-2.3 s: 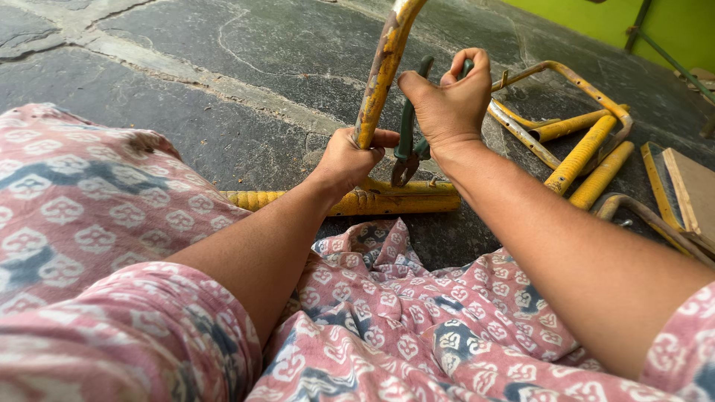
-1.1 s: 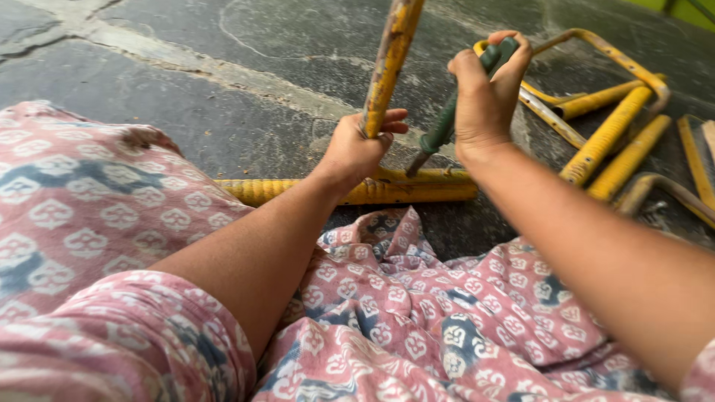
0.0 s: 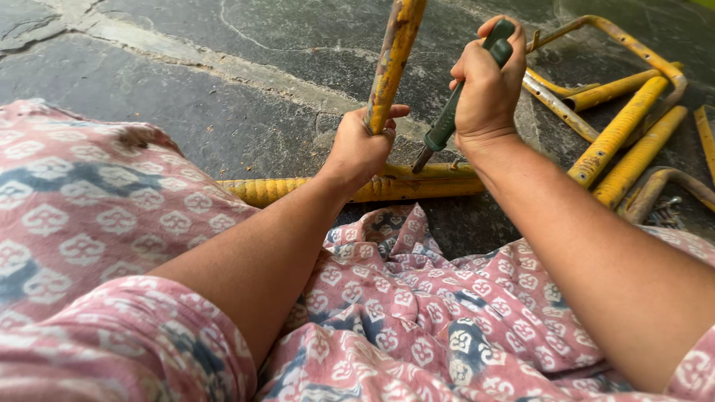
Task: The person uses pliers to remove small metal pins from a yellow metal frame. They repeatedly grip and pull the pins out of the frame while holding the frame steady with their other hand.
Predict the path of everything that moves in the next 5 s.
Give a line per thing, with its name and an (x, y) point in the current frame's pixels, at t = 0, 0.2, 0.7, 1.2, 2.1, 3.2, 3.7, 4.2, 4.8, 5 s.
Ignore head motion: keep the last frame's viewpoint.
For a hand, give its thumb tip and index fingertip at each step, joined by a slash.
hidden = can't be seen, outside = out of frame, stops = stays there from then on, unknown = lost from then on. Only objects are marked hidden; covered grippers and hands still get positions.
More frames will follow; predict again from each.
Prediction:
green-handled pliers: (451, 109) (447, 107) (492, 112) (488, 195) (498, 135) (481, 144) (481, 148) (514, 120) (528, 148) (517, 167)
yellow metal frame with bent tubes bolted to a thick bar: (380, 179) (380, 180) (389, 186) (388, 182) (376, 188) (372, 191) (371, 188) (370, 191) (369, 168) (372, 167)
left hand: (393, 129)/(408, 111) (391, 131)/(407, 112) (397, 145)/(411, 108) (414, 111)/(406, 123) (371, 110)/(367, 135) (367, 116)/(366, 137) (361, 117)/(360, 139) (363, 119)/(360, 142) (377, 70)/(368, 86) (387, 79)/(375, 87)
right hand: (469, 57)/(480, 31) (457, 68)/(465, 33) (524, 76)/(533, 45) (494, 136)/(496, 138) (550, 117)/(533, 125) (539, 122)/(524, 133) (548, 123)/(531, 130) (585, 108)/(560, 114) (564, 132)/(565, 117) (547, 141)/(544, 126)

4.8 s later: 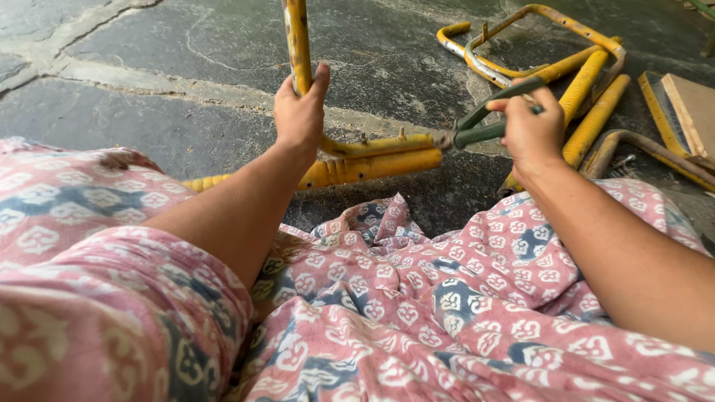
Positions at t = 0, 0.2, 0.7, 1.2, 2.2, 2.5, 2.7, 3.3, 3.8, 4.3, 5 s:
green-handled pliers: (483, 122) (476, 141) (476, 140) (415, 88) (383, 92) (383, 89) (376, 87) (362, 86) (368, 81) (363, 78) (360, 88)
left hand: (325, 68)/(320, 85) (334, 75)/(327, 85) (345, 92)/(332, 111) (338, 88)/(327, 110) (338, 85)/(332, 115) (336, 87)/(328, 115) (337, 87)/(328, 115) (334, 85)/(329, 110) (335, 81)/(332, 109) (339, 83)/(333, 108) (333, 76)/(333, 105)
right hand: (512, 101)/(510, 87) (498, 112)/(494, 99) (497, 110)/(494, 87) (442, 59)/(441, 36) (384, 47)/(387, 32) (390, 50)/(383, 31) (385, 55)/(367, 28) (356, 34)/(347, 21) (376, 42)/(351, 24) (376, 46)/(344, 34) (359, 23)/(338, 24)

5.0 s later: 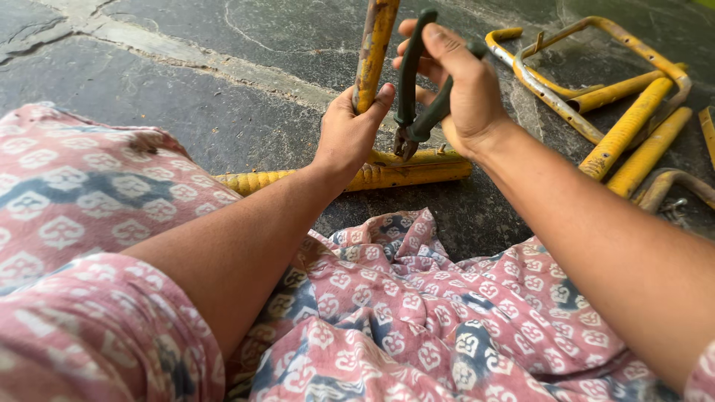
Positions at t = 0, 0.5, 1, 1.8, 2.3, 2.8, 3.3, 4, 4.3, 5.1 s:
green-handled pliers: (420, 100) (428, 98) (423, 99) (434, 92) (433, 96) (430, 97) (430, 93) (428, 102) (429, 100) (437, 98)
left hand: (392, 84)/(384, 112) (393, 87)/(382, 116) (392, 90)/(385, 114) (386, 118)/(378, 113) (393, 121)/(394, 99) (400, 116)/(406, 101) (394, 114)/(407, 99) (385, 120)/(401, 96) (382, 123)/(400, 98) (383, 125)/(401, 102)
right hand: (436, 34)/(409, 31) (460, 26)/(422, 35) (454, 23)/(415, 40) (487, 4)/(464, 17) (478, 16)/(450, 18) (468, 16)/(425, 18) (447, 36)/(412, 42) (451, 63)/(415, 34) (458, 63)/(431, 8) (468, 61)/(432, 3)

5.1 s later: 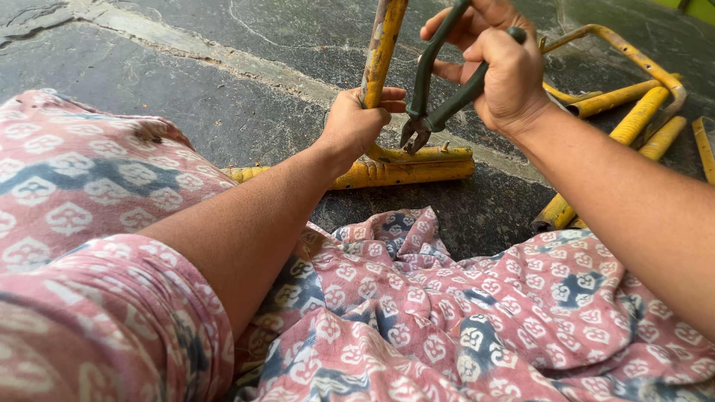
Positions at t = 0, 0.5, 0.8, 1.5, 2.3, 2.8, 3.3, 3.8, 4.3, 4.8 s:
green-handled pliers: (439, 92) (431, 94) (437, 93) (431, 95) (434, 93) (427, 94) (429, 86) (430, 87) (440, 86) (423, 95)
left hand: (383, 118)/(402, 96) (382, 117)/(401, 95) (382, 119)/(401, 98) (382, 118)/(400, 97) (383, 117)/(401, 95) (382, 117)/(402, 96) (382, 117)/(402, 86) (385, 119)/(402, 94) (410, 116)/(411, 99) (401, 117)/(404, 101)
right hand: (471, 55)/outside (465, 63)/(429, 4) (470, 61)/(435, 3) (467, 55)/(423, 13) (467, 54)/(425, 6) (449, 68)/(412, 46) (452, 46)/(420, 41) (465, 61)/(433, 53) (467, 33)/(433, 33) (448, 2)/outside

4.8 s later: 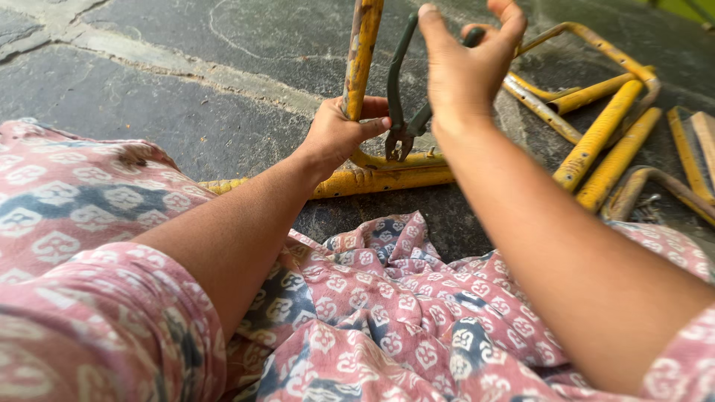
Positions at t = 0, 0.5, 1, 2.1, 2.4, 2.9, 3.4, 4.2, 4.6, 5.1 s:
green-handled pliers: (409, 103) (393, 103) (395, 111) (404, 108) (412, 145) (466, 75) (431, 86) (429, 99) stops
left hand: (389, 124)/(391, 108) (381, 129)/(393, 105) (366, 137)/(388, 101) (365, 136)/(384, 101) (366, 132)/(384, 98) (363, 133)/(381, 106) (375, 131)/(380, 106) (381, 131)/(380, 94) (414, 154)/(332, 53) (411, 154)/(329, 60)
right hand: (428, 13)/(481, 4) (395, 35)/(450, 19) (393, 44)/(447, 28) (416, 46)/(464, 31) (421, 90)/(446, 82) outside/(522, 4) (454, 13)/(458, 22) outside/(448, 19) outside/(434, 19) (440, 33)/(435, 30)

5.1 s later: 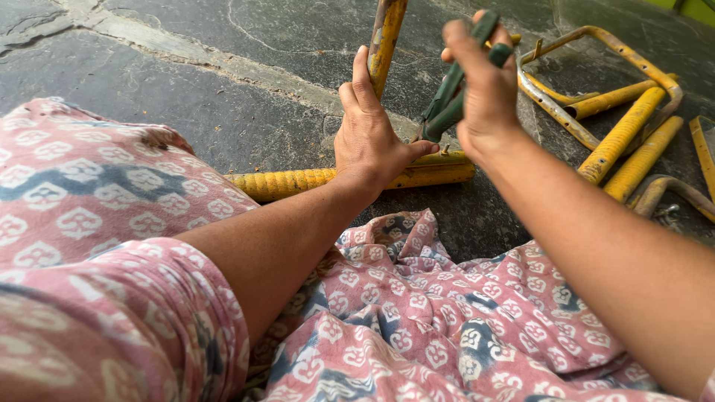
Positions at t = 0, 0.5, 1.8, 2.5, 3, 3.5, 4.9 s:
green-handled pliers: (452, 92) (436, 92) (441, 92) (422, 84) (418, 87) (428, 87) (431, 88)
left hand: (431, 151)/(355, 51) (381, 137)/(370, 49) (374, 131)/(365, 56) (387, 129)/(371, 58) (388, 128)/(374, 59) (386, 127)/(377, 62) (382, 119)/(368, 66)
right hand: (474, 25)/(466, 23) (450, 0)/(449, 21) (461, 45)/(448, 30) outside/(403, 22) outside/(394, 20) (449, 16)/(408, 36) outside/(419, 13)

